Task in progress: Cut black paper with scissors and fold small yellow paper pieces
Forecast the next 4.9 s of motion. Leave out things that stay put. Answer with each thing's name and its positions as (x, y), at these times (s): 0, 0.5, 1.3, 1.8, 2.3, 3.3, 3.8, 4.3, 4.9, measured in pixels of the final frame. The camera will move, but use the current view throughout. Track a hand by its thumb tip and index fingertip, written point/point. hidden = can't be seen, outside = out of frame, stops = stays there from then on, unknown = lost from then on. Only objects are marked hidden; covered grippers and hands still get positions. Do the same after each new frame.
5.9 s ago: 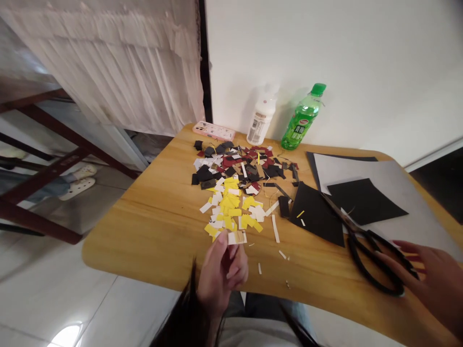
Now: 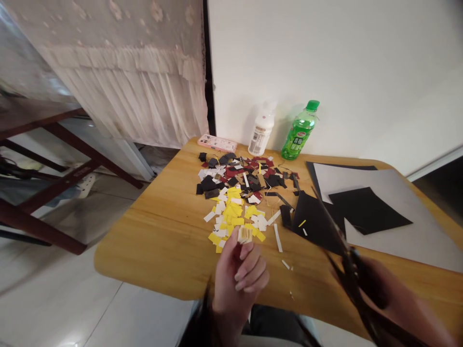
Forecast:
large black scissors: (351, 265) (364, 251) (365, 255) stops
stack of yellow and white paper pieces: (245, 234) (243, 239) (283, 296) (271, 283) (262, 273) (244, 290) (239, 277) (229, 276) (226, 277)
left hand: (244, 231)/(239, 260) (239, 237)/(242, 266) (286, 313)/(286, 307) unknown
right hand: (338, 273)/(338, 265) (367, 263)/(374, 261) (288, 305)/(287, 291) unknown

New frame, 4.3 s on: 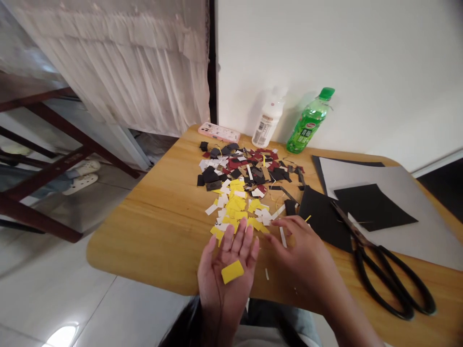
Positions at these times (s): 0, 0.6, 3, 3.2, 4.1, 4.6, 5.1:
stack of yellow and white paper pieces: (232, 272) (229, 272) (238, 276) (238, 275) (235, 276) (228, 280) (201, 273)
left hand: (218, 236)/(225, 227) (215, 235)/(222, 227) (235, 243)/(226, 237) (238, 247)/(222, 240) (224, 234)/(240, 226) (216, 237)/(232, 225) (156, 258)/(177, 243)
right hand: (272, 231)/(272, 226) (263, 229)/(261, 223) (261, 268)/(256, 260) (261, 268)/(256, 258) (253, 272)/(237, 280) (248, 278)/(222, 278) (208, 278)/(200, 274)

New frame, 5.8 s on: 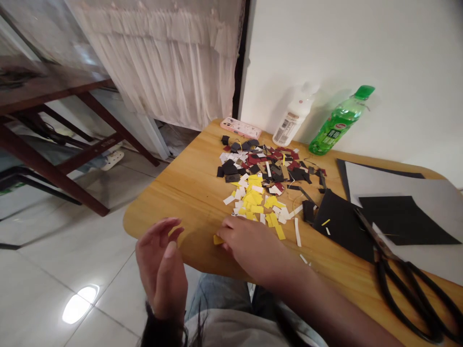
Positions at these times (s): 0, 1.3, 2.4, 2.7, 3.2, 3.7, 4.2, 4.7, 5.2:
small yellow paper piece: hidden (278, 222) (243, 243) (227, 242) (221, 243) hidden hidden hidden hidden
small yellow paper piece: hidden hidden hidden hidden hidden hidden (251, 218) (229, 241) (230, 239)
left hand: (173, 239)/(163, 225) (223, 244)/(222, 233) (218, 245)/(220, 236) (218, 245)/(218, 238) (217, 246)/(220, 237) (217, 247)/(221, 239) (220, 246)/(222, 239) stops
right hand: (228, 241)/(223, 245) (282, 220)/(279, 221) (245, 236)/(249, 240) (229, 235)/(236, 242) (224, 237)/(228, 246) (261, 211)/(261, 205) (252, 218)/(253, 222) (234, 244)/(234, 247) (238, 238)/(234, 240)

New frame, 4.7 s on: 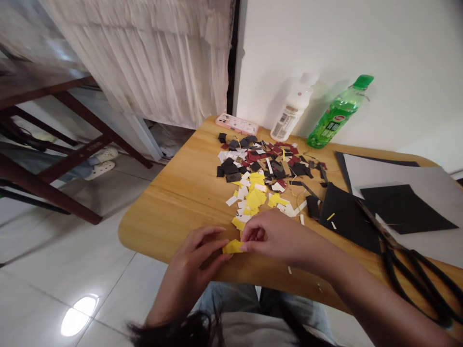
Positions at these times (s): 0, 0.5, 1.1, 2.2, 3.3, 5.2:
right hand: (241, 247)/(242, 251) (245, 241)/(241, 243) (237, 248)/(241, 242) (243, 252)/(235, 244) (246, 275)/(251, 237) (253, 276)/(255, 242)

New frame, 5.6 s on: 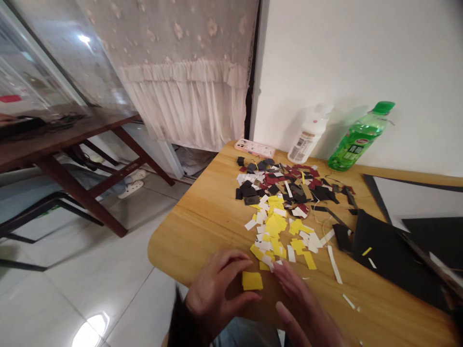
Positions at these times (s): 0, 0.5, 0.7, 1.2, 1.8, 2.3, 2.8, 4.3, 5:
small yellow paper piece: hidden hidden hidden hidden (279, 246) (258, 275) (253, 276) hidden hidden
yellow paper strip: hidden hidden hidden hidden hidden hidden hidden (274, 236) (297, 267)
left hand: (265, 296)/(253, 267) (261, 290)/(256, 271) (259, 286)/(254, 272) (261, 289)/(253, 264) (255, 281)/(253, 273) (255, 280)/(254, 274) (254, 279)/(255, 275) (248, 288)/(251, 275) (252, 285)/(252, 278)
right hand: (284, 300)/(282, 264) (298, 289)/(287, 268) (301, 280)/(292, 263) (283, 247)/(279, 236) (282, 246)/(279, 249) (257, 276)/(256, 277) (255, 276)/(252, 270) (276, 226)/(282, 231) (302, 274)/(301, 277)

